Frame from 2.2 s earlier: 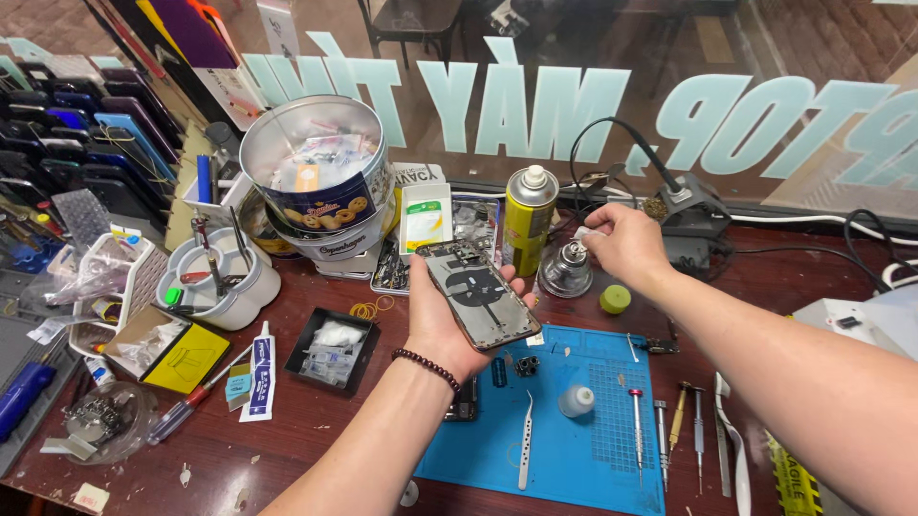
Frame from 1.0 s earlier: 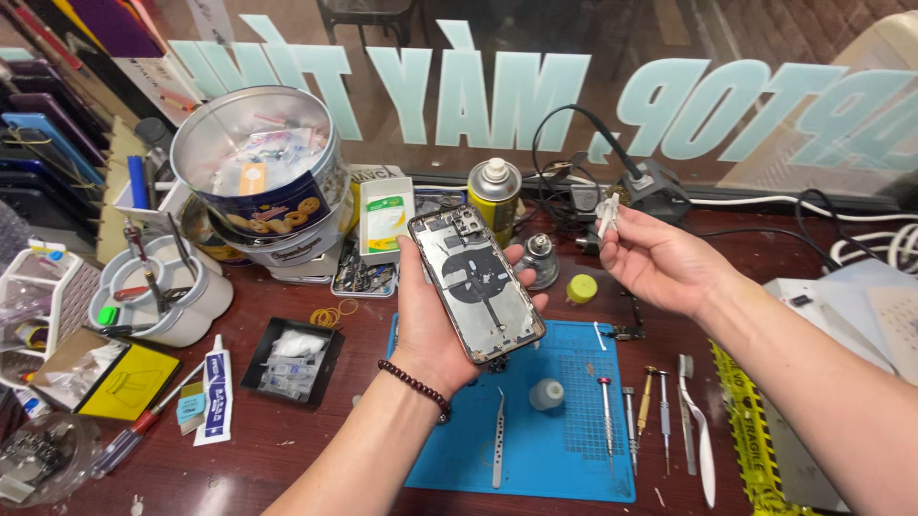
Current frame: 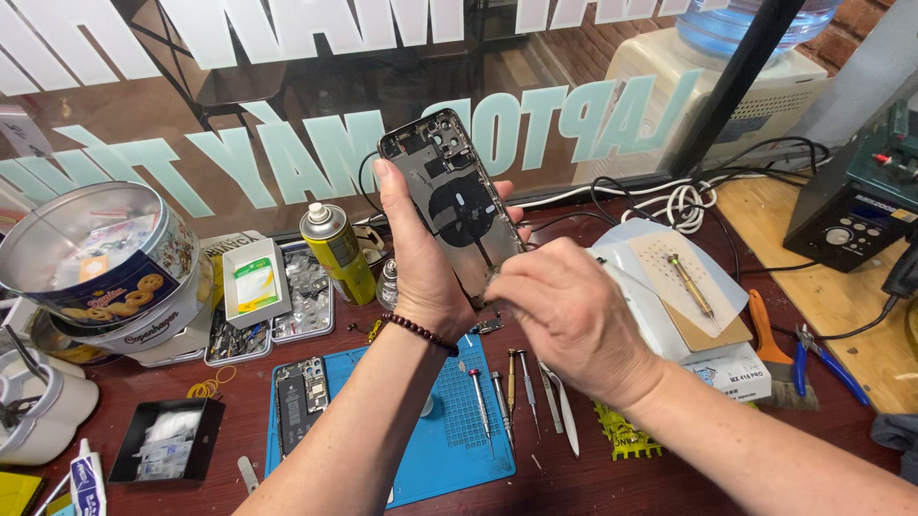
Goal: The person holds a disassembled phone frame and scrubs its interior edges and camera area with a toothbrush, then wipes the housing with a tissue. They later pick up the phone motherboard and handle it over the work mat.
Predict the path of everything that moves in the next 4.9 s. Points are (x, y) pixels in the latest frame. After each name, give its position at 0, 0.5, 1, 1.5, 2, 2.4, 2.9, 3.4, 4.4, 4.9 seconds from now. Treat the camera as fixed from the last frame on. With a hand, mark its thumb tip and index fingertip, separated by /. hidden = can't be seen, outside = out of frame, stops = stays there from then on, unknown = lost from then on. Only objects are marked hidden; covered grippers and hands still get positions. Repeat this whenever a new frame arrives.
empty phone housing with black charging coil: (456, 209) (455, 206) (466, 212) (463, 203) (463, 210) (469, 205) (464, 208) (462, 227) (472, 250) (472, 230)
crumpled white tissue: (491, 291) (505, 277) (530, 276) (524, 274) (497, 286) (508, 284) (500, 285) (550, 242) (578, 269) (568, 276)
left hand: (368, 169)/(479, 172) (371, 165)/(481, 170) (381, 167)/(495, 179) (375, 163)/(490, 165) (378, 171)/(488, 173) (386, 163)/(494, 169) (383, 166)/(494, 176) (385, 183)/(484, 192) (387, 212)/(486, 198) (376, 191)/(489, 176)
right hand: (510, 297)/(495, 286) (505, 280)/(507, 275) (528, 269)/(530, 265) (531, 291)/(530, 274) (509, 301)/(506, 294) (515, 291)/(506, 282) (515, 293)/(512, 287) (553, 251)/(547, 249) (590, 256)/(573, 260) (578, 265)/(552, 263)

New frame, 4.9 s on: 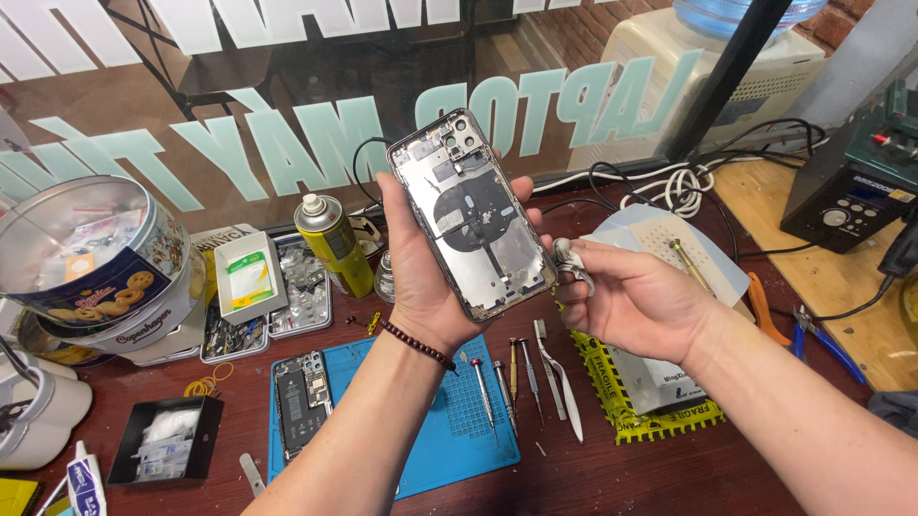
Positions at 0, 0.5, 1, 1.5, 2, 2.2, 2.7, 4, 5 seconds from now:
empty phone housing with black charging coil: (472, 216) (468, 222) (463, 231) (465, 232) (463, 250) (462, 241) (460, 217) (458, 238) (494, 261)
crumpled white tissue: (568, 261) (562, 258) (551, 248) (497, 283) (496, 305) (525, 283) (513, 282) (510, 293) (505, 262)
left hand: (372, 178)/(488, 160) (372, 187)/(478, 170) (377, 197)/(474, 185) (379, 191)/(481, 188) (390, 211)/(479, 212) (383, 203)/(481, 205) (372, 172)/(480, 182) (382, 188)/(476, 200) (427, 203)/(517, 220)
right hand: (579, 249)/(552, 248) (577, 246)/(557, 243) (563, 238)/(550, 237) (506, 284)/(505, 276) (515, 314)/(503, 307) (534, 283)/(535, 281) (520, 283)/(518, 277) (516, 291)/(514, 298) (516, 268)/(517, 251)

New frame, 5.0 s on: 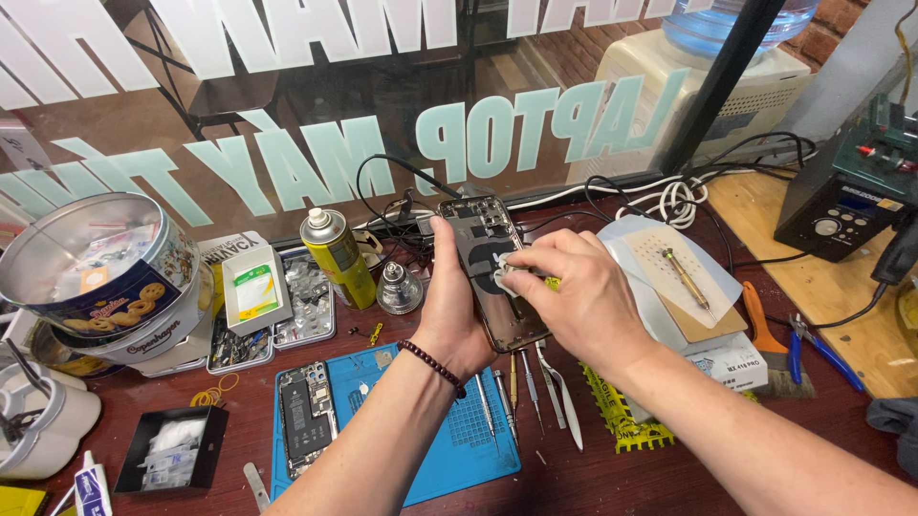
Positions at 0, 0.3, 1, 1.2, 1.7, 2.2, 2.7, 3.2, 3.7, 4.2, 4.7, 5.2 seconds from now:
empty phone housing with black charging coil: (493, 272) (501, 280) (501, 279) (493, 279) (494, 280) (496, 288) (495, 291) (496, 285) (484, 287) (485, 289) (498, 304) (510, 308)
crumpled white tissue: (503, 272) (507, 258) (497, 260) (485, 297) (518, 287) (567, 240) (557, 263) (522, 287) (541, 268) (539, 284) (545, 247) (549, 254)
left hand: (428, 217)/(514, 232) (436, 223)/(520, 238) (439, 226)/(526, 238) (434, 221)/(522, 239) (426, 226)/(515, 239) (421, 235)/(523, 242) (419, 238)/(524, 252) (459, 233)/(519, 268) (411, 239)/(511, 255) (412, 240)/(512, 257) (430, 247)/(534, 271) (449, 245)/(547, 275)
right hand: (514, 278)/(515, 262) (522, 262)/(517, 253) (508, 264)/(500, 253) (503, 308)/(493, 301) (535, 289)/(524, 281) (589, 241)/(574, 219) (577, 255)/(560, 245) (529, 284)/(536, 287) (536, 249)/(531, 260) (534, 267)/(532, 274) (544, 242)/(544, 239) (544, 235)/(541, 241)

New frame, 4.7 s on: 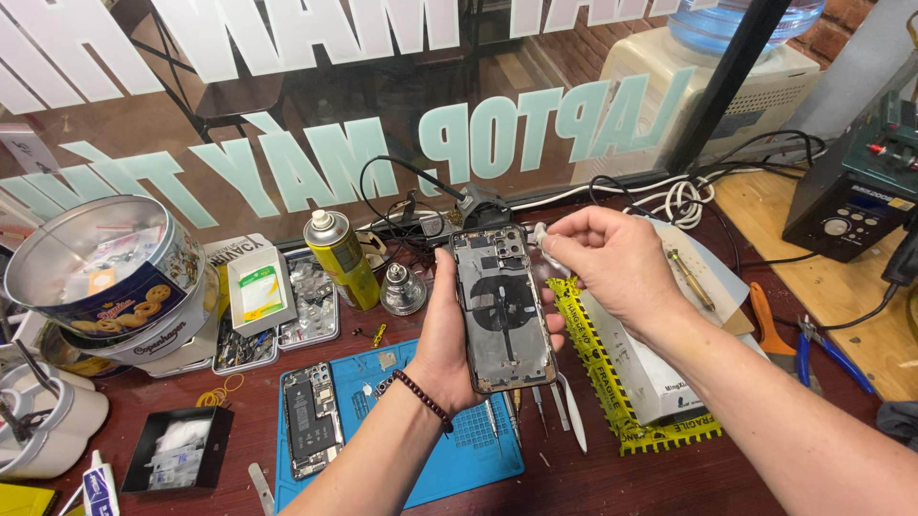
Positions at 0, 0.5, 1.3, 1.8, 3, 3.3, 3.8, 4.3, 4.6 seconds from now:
empty phone housing with black charging coil: (502, 305) (515, 309) (507, 296) (491, 284) (454, 243) (453, 242) (491, 284) (585, 308) (599, 300)
crumpled white tissue: (549, 248) (554, 255) (546, 259) (543, 302) (498, 290) (500, 288) (628, 306) hidden hidden
left hand: (434, 248)/(539, 272) (452, 245)/(552, 275) (453, 234)/(531, 264) (432, 238)/(484, 244) (380, 209)/(468, 202) (379, 210)/(468, 203) (429, 238)/(502, 245) (537, 259)/(585, 266) (547, 254)/(594, 263)
right hand: (548, 243)/(548, 240) (548, 236)/(546, 241) (539, 236)/(538, 242) (533, 288)/(536, 292) (501, 302)/(496, 296) (511, 300)/(509, 295) (636, 296)/(620, 290) (715, 294)/(701, 282) (664, 279)/(645, 290)

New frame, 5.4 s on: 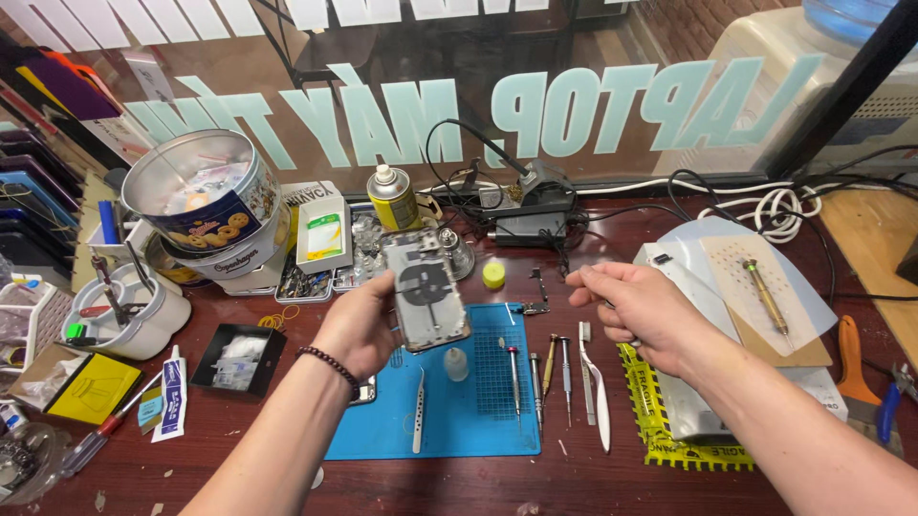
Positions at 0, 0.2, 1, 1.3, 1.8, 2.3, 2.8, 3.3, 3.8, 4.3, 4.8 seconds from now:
empty phone housing with black charging coil: (425, 290) (367, 303) (268, 419) (287, 422) (293, 406) (304, 386) (319, 349) (277, 346) (240, 365) (207, 359) (216, 364)
crumpled white tissue: (605, 302) (594, 316) (519, 311) (541, 331) (539, 348) (542, 350) (509, 355) stops
left hand: (396, 272)/(417, 276) (341, 292)/(361, 293) (266, 400)/(277, 407) (282, 407)/(292, 411) (284, 400)/(298, 398) (293, 381)/(311, 381) (327, 333)/(341, 337) (326, 324)/(345, 321) (286, 338)/(306, 333) (278, 344)/(287, 337) (288, 354)/(294, 349)
right hand: (587, 276)/(570, 285) (583, 287)/(569, 297) (529, 294)/(523, 290) (550, 320)/(546, 318) (545, 311)/(552, 320) (559, 340)/(557, 334) (502, 275)/(502, 266) (378, 327)/(371, 340) (344, 339)/(342, 350) (316, 351)/(317, 351) (335, 372)/(337, 371)

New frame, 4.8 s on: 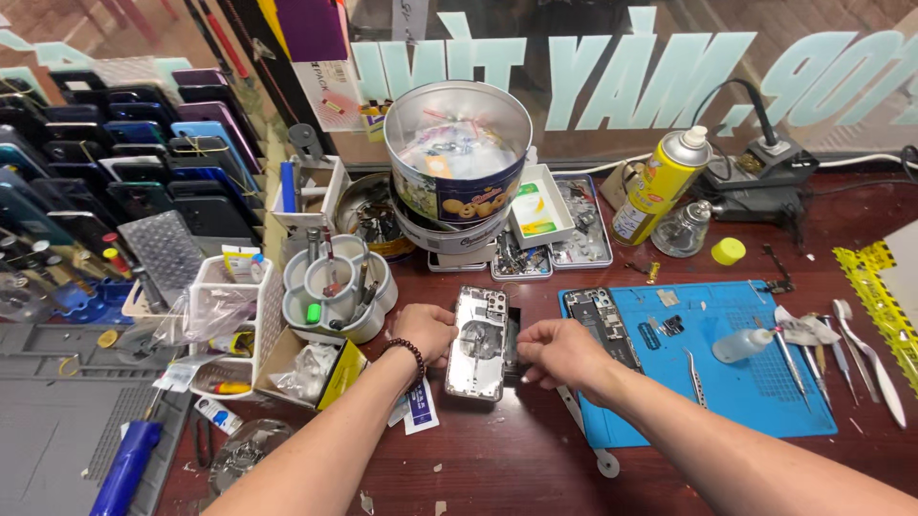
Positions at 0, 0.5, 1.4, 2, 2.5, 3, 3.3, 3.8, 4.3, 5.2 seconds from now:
empty phone housing with black charging coil: (478, 344) (503, 332) stops
opened phone with battery and motherboard: (601, 328) (601, 328) (587, 347) (644, 297) (667, 292) (675, 295) (682, 292) (671, 294) (666, 302) (661, 294)
left hand: (454, 331)/(454, 325) (525, 326)/(524, 330) (554, 358)/(555, 361) (581, 273)/(614, 284) (620, 280)/(633, 272) (620, 281)/(631, 276) (623, 278)/(633, 272) (619, 283)/(629, 277) (613, 290)/(623, 286) (604, 280)/(612, 273)
right hand: (523, 349)/(519, 348) (648, 383)/(650, 400) (620, 380)/(606, 370) (638, 308)/(616, 294) (669, 307)/(652, 283) (680, 290)/(688, 234) (674, 287)/(674, 225) (661, 290)/(647, 217) (656, 297)/(636, 221) (651, 289)/(642, 262)

